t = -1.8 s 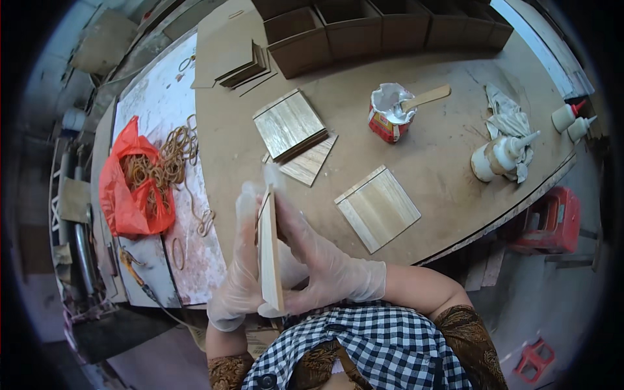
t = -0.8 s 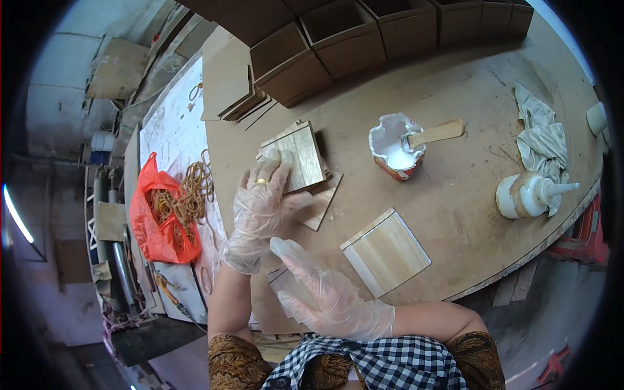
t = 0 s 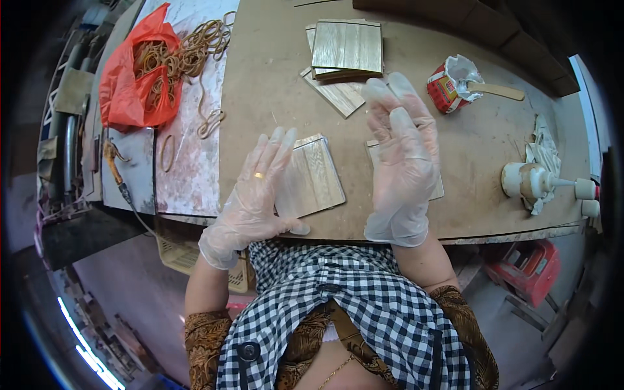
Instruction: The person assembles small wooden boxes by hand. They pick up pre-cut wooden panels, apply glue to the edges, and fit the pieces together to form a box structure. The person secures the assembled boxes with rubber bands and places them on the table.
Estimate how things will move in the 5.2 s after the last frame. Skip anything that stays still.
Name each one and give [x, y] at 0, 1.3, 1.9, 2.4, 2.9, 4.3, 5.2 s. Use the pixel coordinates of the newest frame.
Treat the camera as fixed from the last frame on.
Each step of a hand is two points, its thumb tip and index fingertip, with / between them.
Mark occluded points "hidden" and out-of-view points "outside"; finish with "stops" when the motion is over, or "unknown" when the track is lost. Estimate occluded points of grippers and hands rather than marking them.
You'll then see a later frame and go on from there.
light grooved wooden panel: [307, 177] [259, 114] stops
thin brown square board: outside outside outside outside outside [303, 133] [303, 144]
left hand: [302, 230]/[290, 138] [260, 153]/[245, 80] [201, 41]/[200, 31] outside outside [300, 218]/[300, 199] [306, 217]/[311, 192]
right hand: [404, 113]/[401, 85] [432, 147]/[429, 128] [444, 156]/[445, 140] [437, 143]/[444, 123] [438, 146]/[446, 124] [325, 144]/[320, 127] [332, 148]/[317, 139]

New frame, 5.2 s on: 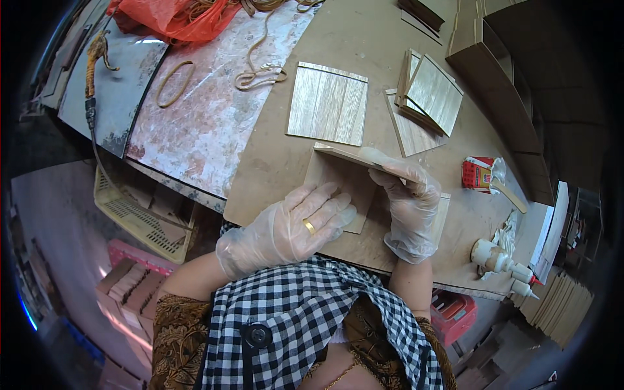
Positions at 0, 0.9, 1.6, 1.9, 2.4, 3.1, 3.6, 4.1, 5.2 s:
light grooved wooden panel: [329, 103] [329, 103] [317, 102] [293, 97] [264, 160] [271, 172] [285, 178] [296, 182] [287, 185]
thin brown square board: [366, 163] [365, 161] [344, 152] [358, 157] [356, 155] [356, 156] [349, 149] stops
left hand: [325, 230]/[347, 211] [282, 98]/[278, 42] [305, 102]/[299, 65] [299, 113]/[299, 79] [270, 166]/[271, 132] [274, 180]/[277, 146] [293, 184]/[292, 164] [307, 183]/[295, 190] [298, 177]/[303, 170]
right hand: [379, 175]/[378, 165] [375, 170]/[372, 157] [358, 164]/[356, 150] [365, 166]/[365, 154] [364, 166]/[367, 154] [366, 166]/[368, 155] [364, 162]/[372, 165] [362, 160]/[367, 157] [363, 160]/[369, 152]

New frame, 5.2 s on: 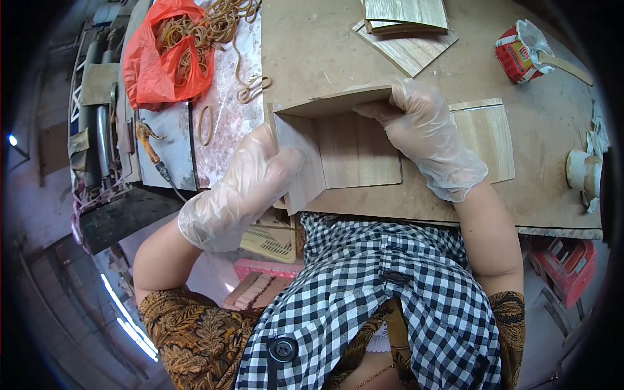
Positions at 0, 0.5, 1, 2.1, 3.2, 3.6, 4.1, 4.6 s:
light grooved wooden panel: [481, 141] [481, 141] [481, 141] [481, 141] [482, 140] [480, 133] [492, 157] [461, 119]
left hand: [295, 151]/[310, 142] [300, 158]/[313, 153] [320, 135]/[316, 144] [312, 157]/[319, 139] [463, 173]/[488, 91] [465, 175]/[479, 75] [465, 278]/[498, 179] [224, 165]/[231, 128]
right hand: [365, 106]/[363, 96] [365, 108]/[364, 96] [367, 110]/[371, 102] [371, 107]/[365, 93] [499, 206]/[503, 181] [495, 216]/[491, 194] [483, 201]/[483, 162] [459, 153]/[455, 136]

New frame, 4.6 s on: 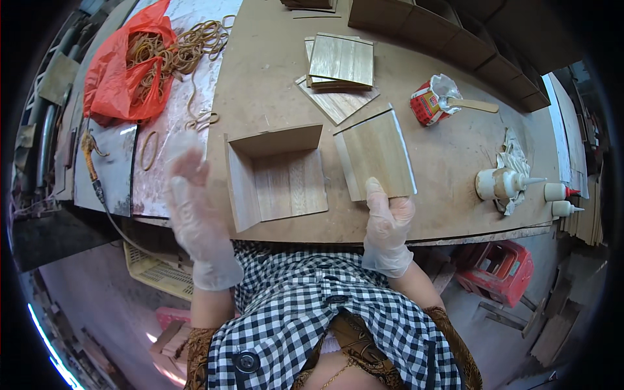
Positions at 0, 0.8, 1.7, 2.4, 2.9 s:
light grooved wooden panel: [375, 156] [352, 164] [344, 167] [336, 170] [336, 173]
left hand: [172, 183]/[182, 152] [223, 177]/[228, 147] [225, 179]/[230, 151] [228, 178]/[232, 148] [228, 177]/[235, 147]
right hand: [374, 182]/[370, 169] [348, 198]/[351, 173] [343, 203]/[346, 169] [338, 205]/[346, 157] [338, 204]/[342, 156]

